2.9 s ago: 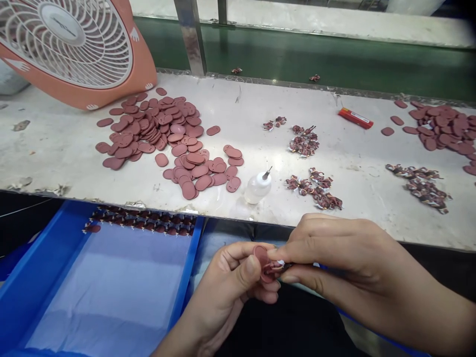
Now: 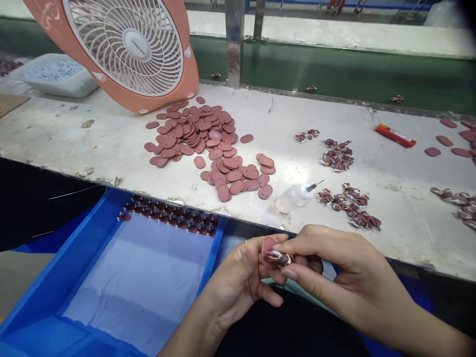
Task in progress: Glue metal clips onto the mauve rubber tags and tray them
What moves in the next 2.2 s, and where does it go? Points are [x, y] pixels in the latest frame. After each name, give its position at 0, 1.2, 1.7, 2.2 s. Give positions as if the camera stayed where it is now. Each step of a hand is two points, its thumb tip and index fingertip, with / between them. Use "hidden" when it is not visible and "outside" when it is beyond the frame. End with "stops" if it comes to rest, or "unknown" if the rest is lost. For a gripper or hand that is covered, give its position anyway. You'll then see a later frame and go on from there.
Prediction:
mauve oval rubber tag: [269, 252] [122, 223] [129, 220] [118, 211]
small maroon and silver clip: [280, 259] [113, 226] [120, 223] [111, 210]
left hand: [254, 243]/[283, 245] [126, 222]/[121, 223] [130, 219]/[124, 219] [230, 228]/[223, 199]

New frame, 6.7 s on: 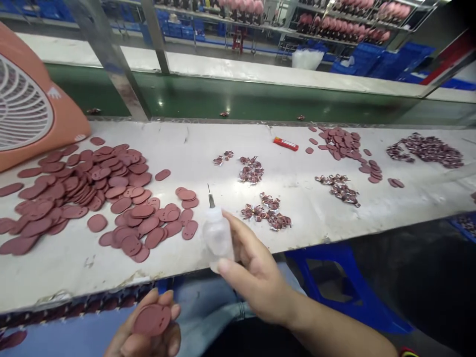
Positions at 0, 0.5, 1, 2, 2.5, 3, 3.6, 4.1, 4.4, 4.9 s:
mauve oval rubber tag: hidden hidden [187, 310] [213, 341] [212, 339] [212, 334] [210, 333] [199, 346] [187, 337] [143, 311]
small maroon and silver clip: hidden hidden [288, 221] [224, 336] [219, 348] [217, 354] outside [203, 354] [193, 351] [130, 346]
right hand: [222, 259]/[214, 218] [234, 253]/[234, 217] [293, 222]/[291, 222] [230, 338]/[221, 349] [232, 340]/outside [233, 339]/outside [227, 344]/outside outside [202, 354]/outside [161, 334]/[132, 336]

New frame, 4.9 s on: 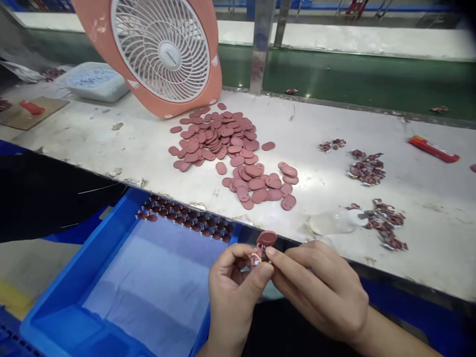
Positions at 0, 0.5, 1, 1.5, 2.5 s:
mauve oval rubber tag: [266, 239] [230, 236] [236, 242] [241, 246] [244, 240]
small maroon and silver clip: [257, 257] [220, 248] [227, 252] [231, 254] [232, 249]
left hand: [267, 264]/[258, 262] [225, 248]/[224, 256] [235, 248]/[231, 256] [240, 252]/[236, 258] [241, 249]/[236, 255]
right hand: [277, 263]/[267, 251] [249, 250]/[235, 224] [244, 251]/[226, 235] [251, 256]/[232, 238] [247, 256]/[234, 232]

